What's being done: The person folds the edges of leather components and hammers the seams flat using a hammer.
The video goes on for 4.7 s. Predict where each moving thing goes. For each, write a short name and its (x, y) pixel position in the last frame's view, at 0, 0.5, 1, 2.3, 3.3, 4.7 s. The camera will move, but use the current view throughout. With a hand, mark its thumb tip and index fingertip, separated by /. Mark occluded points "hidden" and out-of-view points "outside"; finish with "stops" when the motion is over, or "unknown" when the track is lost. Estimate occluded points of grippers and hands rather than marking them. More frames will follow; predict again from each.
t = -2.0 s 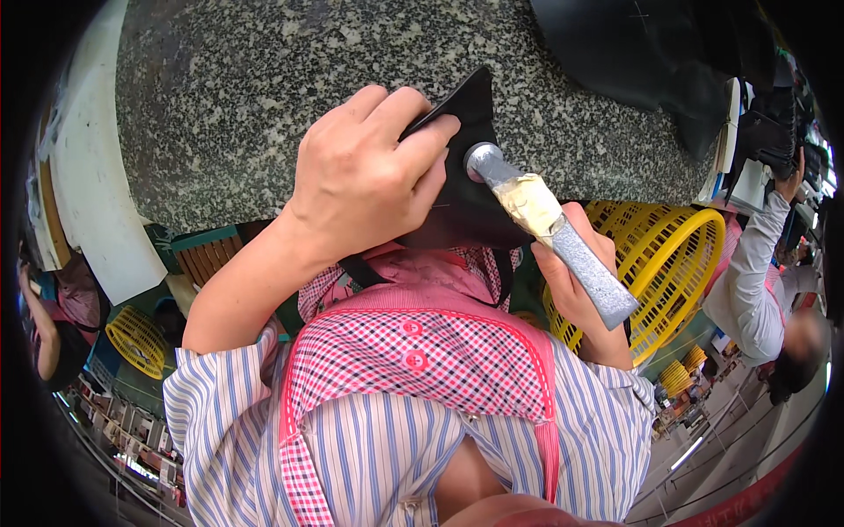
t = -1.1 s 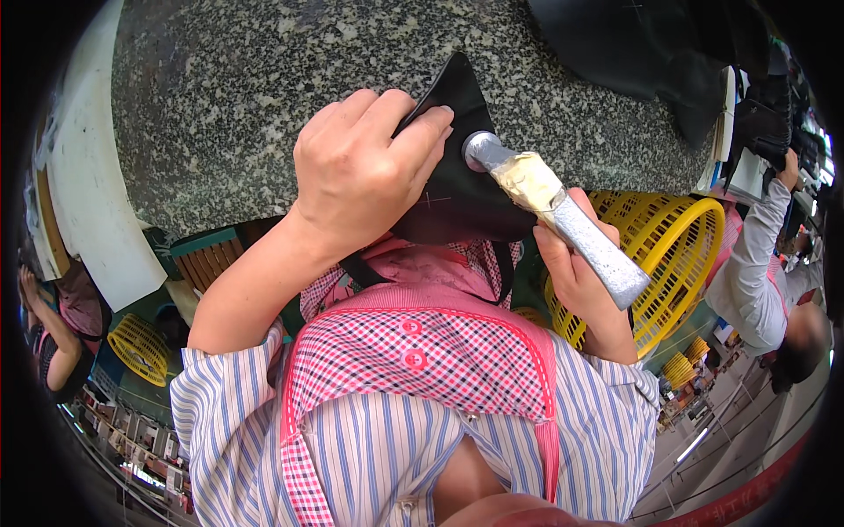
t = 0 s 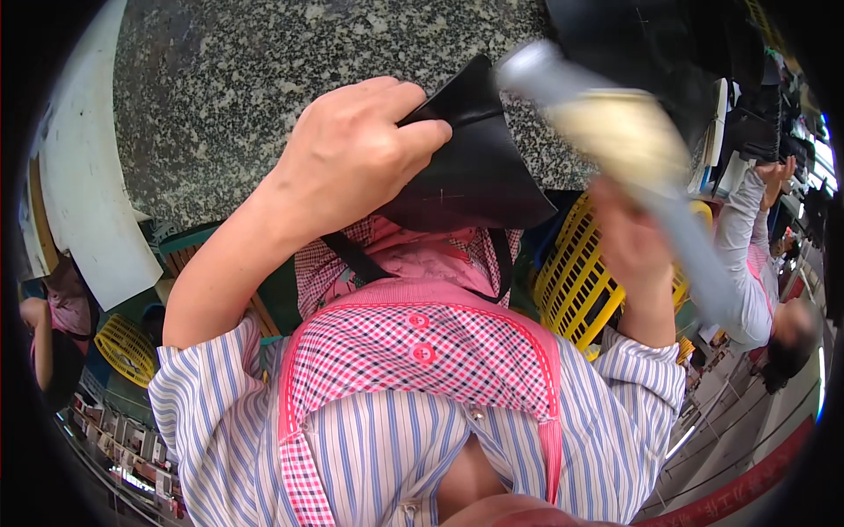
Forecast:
hammer with taped head: (622, 142) (528, 193) (556, 177) (615, 148) (564, 170) (488, 141)
black leather piece: (464, 161) (447, 166) (451, 169) (451, 146) (437, 149) (436, 156)
left hand: (418, 145)/(446, 127) (415, 154)/(439, 136) (399, 173)/(420, 149) (406, 151)/(415, 131) (382, 162)/(408, 130) (384, 146)/(393, 131)
right hand: (591, 169)/(596, 146) (547, 219)/(565, 216) (564, 227)/(561, 197) (571, 187)/(591, 170) (560, 207)/(572, 192) (517, 184)/(534, 173)

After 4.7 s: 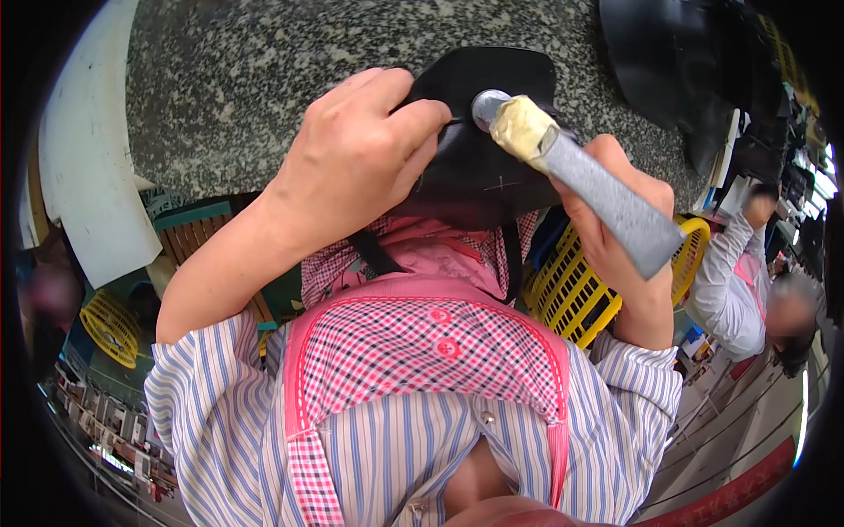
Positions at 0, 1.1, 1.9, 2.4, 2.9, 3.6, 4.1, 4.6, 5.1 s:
hammer with taped head: (530, 134) (545, 189) (528, 202) (657, 166) (537, 112) (526, 99) (482, 182) (483, 176) (549, 119)
black leather piece: (481, 142) (438, 89) (500, 116) (482, 125) (475, 126) (465, 128) (469, 115) (464, 116) (455, 123)
left hand: (427, 126)/(440, 111) (379, 55)/(399, 35) (430, 108)/(454, 69) (416, 116)/(447, 92) (410, 124)/(431, 100) (418, 95)/(428, 81) (412, 77)/(420, 61) (408, 91)/(418, 46) (407, 114)/(414, 55)
right hand: (555, 180)/(572, 170) (479, 168)/(500, 162) (527, 214)/(539, 208) (567, 171)/(593, 163) (553, 164)/(569, 152) (549, 153)/(564, 147) (516, 211)/(531, 196) (504, 208)/(531, 192) (550, 177)/(572, 164)

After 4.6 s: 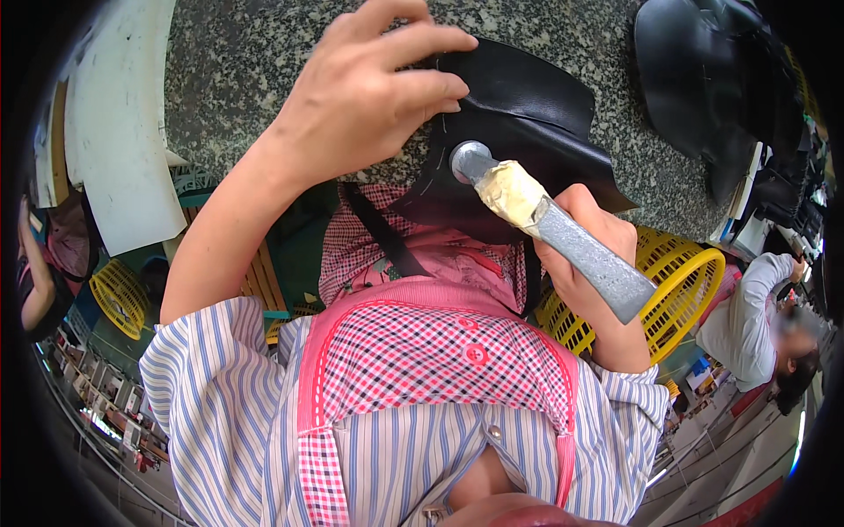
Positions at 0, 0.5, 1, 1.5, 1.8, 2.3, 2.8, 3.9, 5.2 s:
hammer with taped head: (516, 198) (585, 151) (548, 102) (534, 91) (606, 49) (541, 80) (564, 99) (696, 211) (696, 211)
black leather piece: (504, 138) (494, 144) (491, 134) (492, 137) (502, 147) (491, 149) (497, 155) (584, 275) (515, 330)
left hand: (453, 107)/(468, 65) (449, 130)/(462, 73) (434, 128)/(474, 15) (452, 145)/outside (453, 130)/outside (457, 152)/outside (448, 150)/outside (567, 278)/(633, 192) (535, 300)/(533, 284)
right hand: (531, 230)/(558, 217) (578, 205)/(600, 195) (601, 149)/(609, 136) (586, 146)/(595, 131) (585, 136)/(577, 115) (579, 140)/(578, 111) (591, 147)/(601, 124) (600, 281)/(609, 226) (555, 320)/(556, 290)

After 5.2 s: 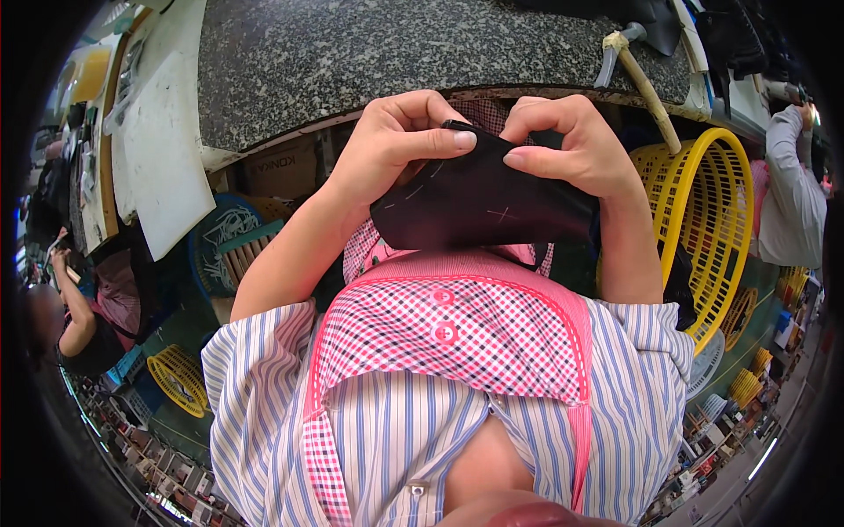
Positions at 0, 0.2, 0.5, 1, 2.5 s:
black leather piece: (477, 195) (478, 189) (489, 197) (492, 192) (486, 68)
left hand: (467, 143)/(459, 132) (465, 142)/(456, 134) (463, 149)/(458, 139) (448, 140)/(446, 129) (466, 89)/(456, 76)
right hand: (512, 170)/(501, 146) (553, 169)/(541, 144) (561, 171)/(554, 159) (573, 154)/(563, 144) (502, 77)/(512, 8)

